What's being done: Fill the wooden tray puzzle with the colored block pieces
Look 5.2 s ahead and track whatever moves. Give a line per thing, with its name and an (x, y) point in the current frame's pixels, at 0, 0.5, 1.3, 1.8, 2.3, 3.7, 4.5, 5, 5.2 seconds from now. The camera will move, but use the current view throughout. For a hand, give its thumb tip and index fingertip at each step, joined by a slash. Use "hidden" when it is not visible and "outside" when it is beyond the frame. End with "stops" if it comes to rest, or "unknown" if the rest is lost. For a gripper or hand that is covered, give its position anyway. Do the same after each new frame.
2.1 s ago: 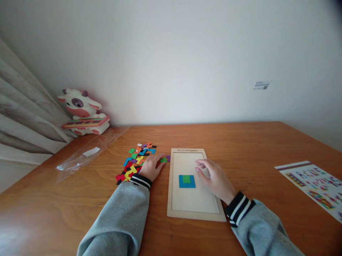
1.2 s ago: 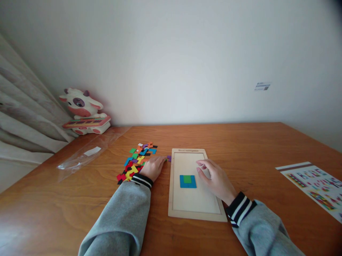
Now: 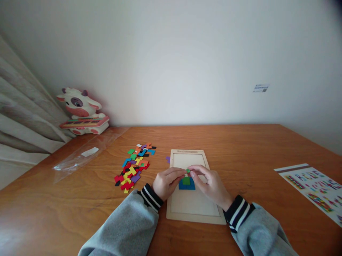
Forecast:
blue L-shaped block: (126, 162) (126, 162) (126, 162) (126, 162) (126, 161) (186, 181) (178, 166) (181, 169) (181, 170)
left hand: (182, 177)/(188, 174) (190, 189)/(187, 171) (188, 190)/(186, 173) (179, 174)/(178, 165) (130, 159)/(129, 156) (182, 184)/(187, 178) (179, 172)/(180, 166) (180, 179)/(183, 173) (179, 180)/(183, 174)
right hand: (191, 174)/(188, 170) (188, 170)/(186, 169) (188, 183)/(182, 166) (189, 182)/(184, 167) (189, 181)/(183, 171) (185, 183)/(185, 180) (189, 178)/(185, 172) (186, 190)/(182, 168) (186, 188)/(182, 169)

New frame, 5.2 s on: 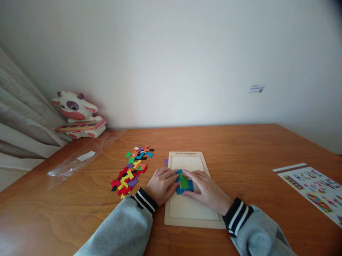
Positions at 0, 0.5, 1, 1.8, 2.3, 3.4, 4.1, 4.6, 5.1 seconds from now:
green square block: (184, 185) (185, 186) (183, 194) (182, 201) (180, 202) (176, 209) stops
green square block: (183, 177) (184, 178) (180, 185) (179, 191) (179, 192) (176, 197) stops
blue L-shaped block: (179, 191) (180, 192) (175, 200) (173, 209) (171, 212) (169, 216) stops
blue L-shaped block: (191, 188) (191, 192) (190, 196) (193, 206) (194, 209) (194, 209) (183, 211) (182, 213) (182, 217)
blue L-shaped block: (179, 173) (179, 174) (175, 180) (173, 187) (173, 188) (171, 191) (170, 194) stops
left hand: (178, 183)/(181, 177) (178, 186)/(180, 177) (175, 193)/(177, 181) (174, 202)/(178, 186) (173, 204)/(177, 188) (171, 191)/(176, 184) (176, 204)/(179, 190) stops
right hand: (185, 191)/(180, 172) (190, 184)/(181, 172) (187, 194)/(177, 180) (184, 208)/(176, 188) (180, 207)/(176, 194) (184, 204)/(179, 194) (180, 224)/(183, 201) (176, 214)/(183, 199) (180, 203)/(181, 196)

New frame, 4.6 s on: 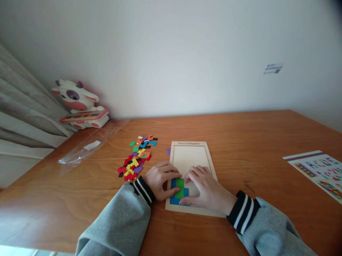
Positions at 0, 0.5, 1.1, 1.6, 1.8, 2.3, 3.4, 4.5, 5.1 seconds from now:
blue L-shaped block: (144, 145) (144, 145) (144, 146) (145, 147) (145, 146) (147, 148) (155, 148) (181, 169) (186, 173)
left hand: (179, 190)/(183, 178) (180, 191)/(183, 178) (152, 151)/(152, 144) (148, 151)/(149, 150) (149, 152)/(150, 151) (150, 153)/(152, 152) (154, 153)/(156, 147) (178, 172)/(181, 169) (178, 177)/(182, 168)
right hand: (180, 198)/(187, 185) (184, 189)/(185, 182) (184, 184)/(184, 183) (183, 184)/(184, 183) (183, 184)/(183, 183) (183, 185)/(184, 185) (189, 161)/(188, 160) (185, 169)/(184, 165) (184, 170)/(183, 168)

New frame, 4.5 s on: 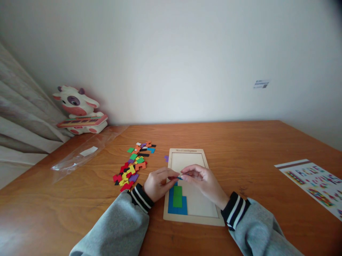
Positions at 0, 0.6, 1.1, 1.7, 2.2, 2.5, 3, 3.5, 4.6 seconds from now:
wooden puzzle tray: (189, 182) (189, 182) (189, 182) (190, 182) (190, 170) (190, 168) stops
blue L-shaped block: (180, 176) (184, 180) (184, 186) (184, 185) (183, 172) stops
left hand: (177, 179)/(180, 176) (176, 184)/(180, 175) (180, 203)/(179, 184) (176, 226)/(180, 188) (177, 199)/(178, 178) (177, 195)/(177, 177) (178, 194)/(178, 178) (178, 194)/(177, 178) (146, 168)/(146, 167)
right hand: (183, 176)/(183, 172) (182, 177)/(182, 176) (181, 184)/(182, 181) (182, 191)/(181, 182) (188, 177)/(184, 170) (186, 181)/(182, 171) (186, 180)/(183, 170) (187, 181)/(183, 171) (186, 181)/(185, 167)

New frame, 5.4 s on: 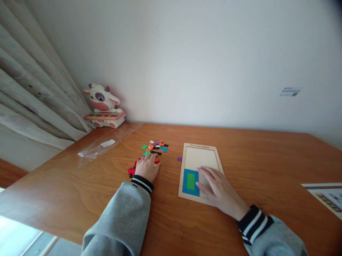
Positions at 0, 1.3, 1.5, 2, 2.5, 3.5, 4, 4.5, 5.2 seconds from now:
orange U-shaped block: (157, 161) (147, 156) (148, 155) (148, 156) (158, 157) (205, 188) stops
orange U-shaped block: (162, 144) (160, 144) (159, 144) (160, 143) (193, 146) (216, 188) (214, 192) stops
left hand: (158, 162)/(157, 156) (154, 158)/(150, 152) (154, 158)/(149, 153) (154, 158)/(149, 152) (163, 160)/(160, 153) (204, 191)/(205, 187) stops
right hand: (198, 184)/(196, 170) (160, 146)/(160, 143) (159, 146)/(160, 145) (159, 143)/(159, 142) (193, 149)/(190, 144) (218, 185)/(211, 180) (216, 189)/(210, 186) (214, 199)/(212, 186) (215, 210)/(210, 187)

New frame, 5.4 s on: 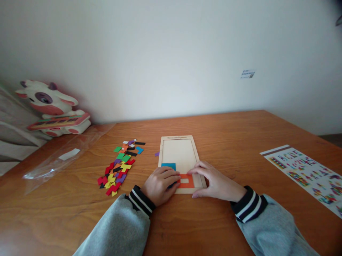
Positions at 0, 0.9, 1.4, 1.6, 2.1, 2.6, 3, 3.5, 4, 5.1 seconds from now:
small white rectangular block: hidden hidden hidden hidden hidden hidden (134, 158) (134, 155) (182, 175) (184, 181)
left hand: (179, 182)/(183, 179) (138, 155)/(135, 147) (140, 155)/(138, 149) (139, 153)/(137, 145) (131, 152)/(131, 149) (137, 155)/(139, 153) (138, 156)/(140, 154) (139, 156)/(140, 152) (177, 174)/(179, 176) (181, 182)/(183, 181)
right hand: (192, 197)/(187, 175) (190, 178)/(188, 174) (190, 178)/(189, 176) (190, 177)/(189, 176) (190, 176)/(189, 176) (190, 177)/(189, 178) (190, 176)/(189, 176) (191, 175)/(189, 176) (188, 177)/(186, 172) (187, 178)/(186, 174)

